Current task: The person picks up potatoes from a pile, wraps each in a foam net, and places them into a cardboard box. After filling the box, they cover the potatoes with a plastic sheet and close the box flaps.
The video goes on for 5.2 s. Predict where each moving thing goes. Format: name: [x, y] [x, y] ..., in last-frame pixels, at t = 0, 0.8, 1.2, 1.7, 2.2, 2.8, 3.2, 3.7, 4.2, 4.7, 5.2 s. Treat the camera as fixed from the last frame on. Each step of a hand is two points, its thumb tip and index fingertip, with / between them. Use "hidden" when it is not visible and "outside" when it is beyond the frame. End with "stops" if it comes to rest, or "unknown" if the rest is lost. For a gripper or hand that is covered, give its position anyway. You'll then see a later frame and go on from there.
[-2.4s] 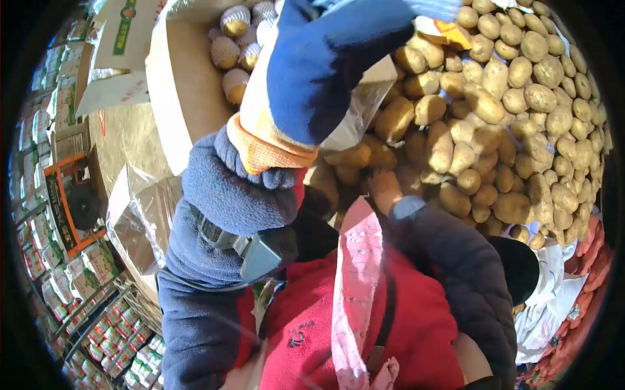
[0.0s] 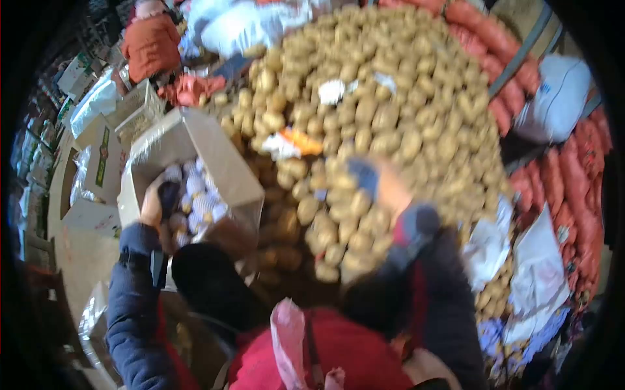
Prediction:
white woven sack: [486, 249] [486, 249] [486, 249] [477, 257] [472, 273] [486, 243] [481, 249] [484, 236] [496, 240] [494, 250] [494, 250]
left hand: [167, 181]/[176, 178] [262, 179]/[263, 164] [263, 181]/[266, 162] [252, 183]/[253, 169] [304, 178]/[311, 166] [243, 182]/[248, 177] [250, 179]/[256, 174] [279, 193]/[281, 191] [286, 197]/[288, 197] [270, 206]/[269, 208] [272, 219]/[270, 219]
right hand: [356, 170]/[349, 162] [391, 211]/[387, 208] [474, 205]/[478, 198] [493, 249]/[490, 248] [502, 289]/[504, 284] [475, 248]/[476, 248] [485, 225]/[486, 213] [506, 197]/[512, 186] [488, 234]/[488, 229] [485, 254]/[486, 251] [469, 235]/[471, 232]

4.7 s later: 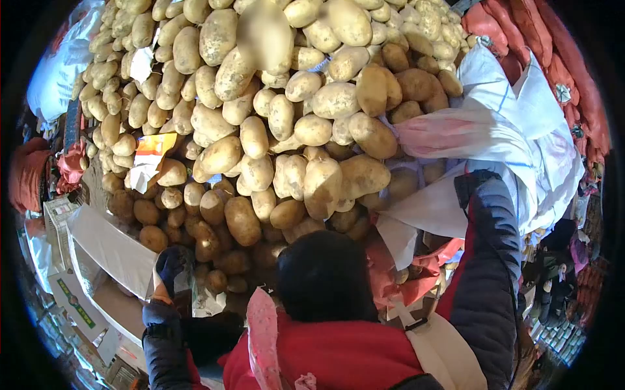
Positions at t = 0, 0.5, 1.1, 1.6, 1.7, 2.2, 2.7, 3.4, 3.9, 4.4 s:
bunch of pale blue foam nets: hidden hidden hidden [408, 183] [391, 159] [233, 147] [243, 139] [249, 144] stops
pale blue foam net: hidden hidden hidden hidden hidden hidden [152, 258] [145, 307] [102, 339] [102, 335]
left hand: [170, 256]/[175, 251] [184, 260]/[186, 255] [164, 264]/[168, 256] [169, 291]/[174, 283] [167, 292]/[171, 282] [140, 271]/[142, 262] [141, 260]/[142, 254] [148, 334]/[146, 324] [110, 345]/[102, 333] [112, 341]/[102, 329]
right hand: [474, 142]/[473, 135] [441, 114]/[441, 108] [429, 133]/[422, 121] [367, 278]/[353, 251] [333, 294]/[317, 264] [150, 272]/[135, 244] [151, 265]/[125, 236] [148, 300]/[137, 284] [236, 298]/[227, 295] [246, 288]/[243, 283]

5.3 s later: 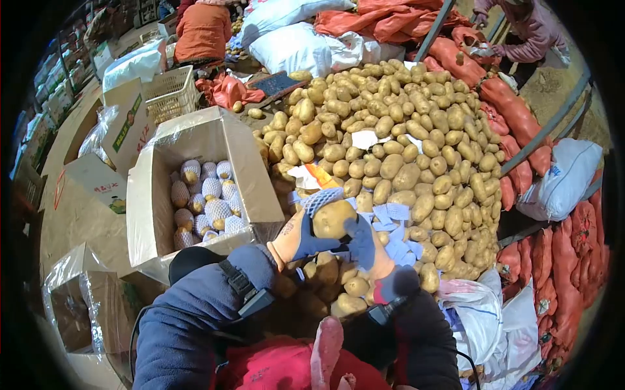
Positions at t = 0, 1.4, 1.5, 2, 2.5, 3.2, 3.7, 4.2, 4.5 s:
pale blue foam net: [321, 200] [214, 167] stops
potato: [334, 219] [213, 168] stops
pale blue foam net: hidden [347, 236] [348, 234] [361, 223] [342, 219] [331, 205] [341, 219] [219, 146] [223, 182]
potato: hidden hidden hidden hidden hidden [341, 250] [344, 242] [215, 152] [223, 186]
left hand: [341, 243]/[339, 195] [208, 154]/[208, 148] [213, 146]/[215, 141] [344, 226]/[351, 194] [339, 219]/[338, 220] [328, 211]/[338, 207] [331, 230]/[347, 230] [227, 150]/[215, 141] [222, 192]/[221, 176]
right hand: [349, 222]/[342, 216] [350, 232]/[349, 225] [341, 230]/[343, 225] [361, 226]/[360, 215] [363, 248]/[353, 247] [343, 250]/[343, 238] [351, 231]/[343, 222] [353, 223]/[349, 215] [356, 230]/[353, 225]

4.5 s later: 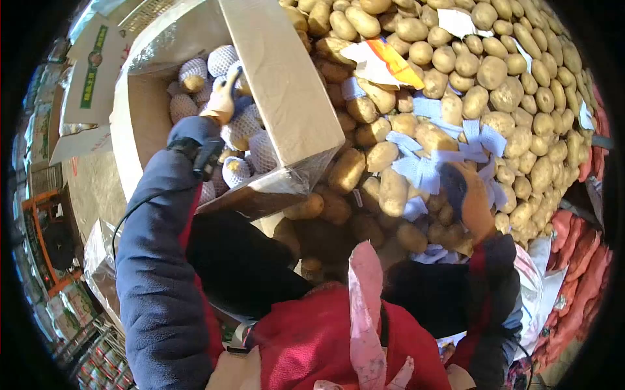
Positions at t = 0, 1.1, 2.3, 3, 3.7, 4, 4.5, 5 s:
pale blue foam net: hidden [443, 208] [448, 137] [345, 59] [254, 74] [241, 78] stops
potato: hidden hidden [450, 174] [325, 61] [254, 80] [243, 84] stops
pale blue foam net: hidden hidden hidden hidden hidden hidden [442, 168] [460, 196]
left hand: [241, 93]/[235, 70] [443, 257]/[459, 231] [457, 264]/[506, 193] [341, 103]/[318, 36] [205, 22]/outside [407, 177]/[420, 147] [427, 229]/[463, 194] [448, 221]/[450, 192]
right hand: [450, 178]/[446, 168] [472, 208]/[477, 190] [500, 217]/[495, 177] [442, 225]/[449, 197] [440, 178]/[435, 170] [423, 178]/[420, 169] [437, 186]/[433, 170] [491, 174]/[480, 180]

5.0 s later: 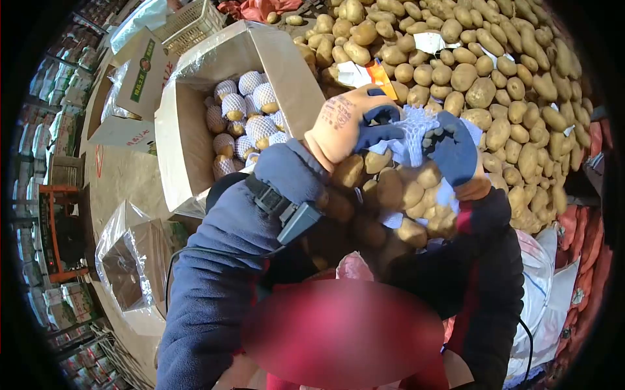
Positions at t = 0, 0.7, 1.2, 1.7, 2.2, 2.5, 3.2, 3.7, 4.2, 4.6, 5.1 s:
pale blue foam net: [414, 132] [398, 129] [389, 147] [374, 110] [378, 107] [377, 107] [341, 81] [353, 84] [407, 106] [402, 114] [216, 73]
potato: hidden hidden hidden hidden hidden hidden hidden [393, 136] [410, 137] [392, 122] [214, 77]
left hand: [400, 135]/[396, 117] [391, 104]/[388, 112] [376, 123]/[383, 137] [348, 90]/[360, 91] [356, 90]/[370, 104] [368, 111]/[378, 103] [335, 82]/[331, 68] [357, 101]/[361, 99] [413, 169]/[421, 108] [397, 136]/[394, 104] [222, 79]/[206, 63]
right hand: [443, 122]/[435, 128] [429, 96]/[410, 83] [408, 139]/[401, 116] [399, 102]/[391, 91] [385, 85]/[380, 84] [387, 97]/[377, 82] [345, 126]/[348, 117] [397, 153]/[391, 129] [445, 122]/[432, 111] [433, 133]/[432, 121] [423, 154]/[415, 150]

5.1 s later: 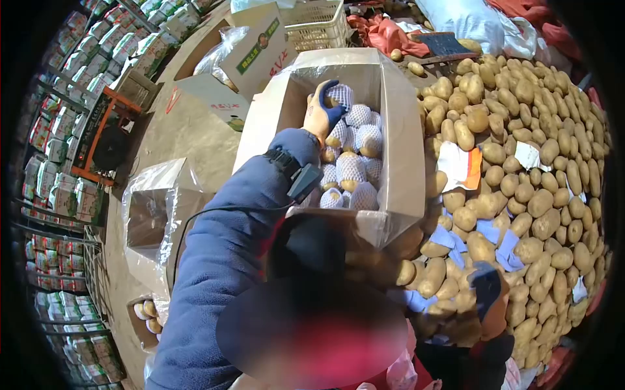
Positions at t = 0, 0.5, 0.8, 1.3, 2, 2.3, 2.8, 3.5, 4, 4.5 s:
pale blue foam net: [339, 97] [367, 105] [367, 108] [364, 114] [364, 114] [364, 114] [364, 114] [364, 114] hidden hidden
potato: [337, 100] [367, 108] [366, 111] [364, 116] [364, 116] [364, 116] [364, 116] [364, 116] hidden hidden
pale blue foam net: hidden [448, 234] [445, 238] [496, 289] [482, 285] [489, 241] [486, 239] [496, 258] [368, 102] [369, 107]
potato: hidden hidden hidden hidden hidden [508, 281] [504, 286] [473, 272] [363, 107] [367, 111]
left hand: [344, 108]/[335, 82] [368, 111]/[368, 99] [413, 113]/[421, 101] [487, 297]/[514, 262] [474, 291]/[480, 283] [485, 254]/[489, 240] [478, 238]/[483, 237] [471, 283]/[486, 273] [370, 117]/[363, 94] [368, 112]/[351, 96]
right hand: [482, 276]/[478, 269] [475, 263]/[480, 253] [446, 237]/[449, 230] [495, 287]/[505, 273] [504, 277]/[501, 270] [514, 279]/[519, 277] [499, 291]/[514, 276] [495, 274]/[491, 259] [477, 292]/[483, 276] [474, 270]/[471, 263]

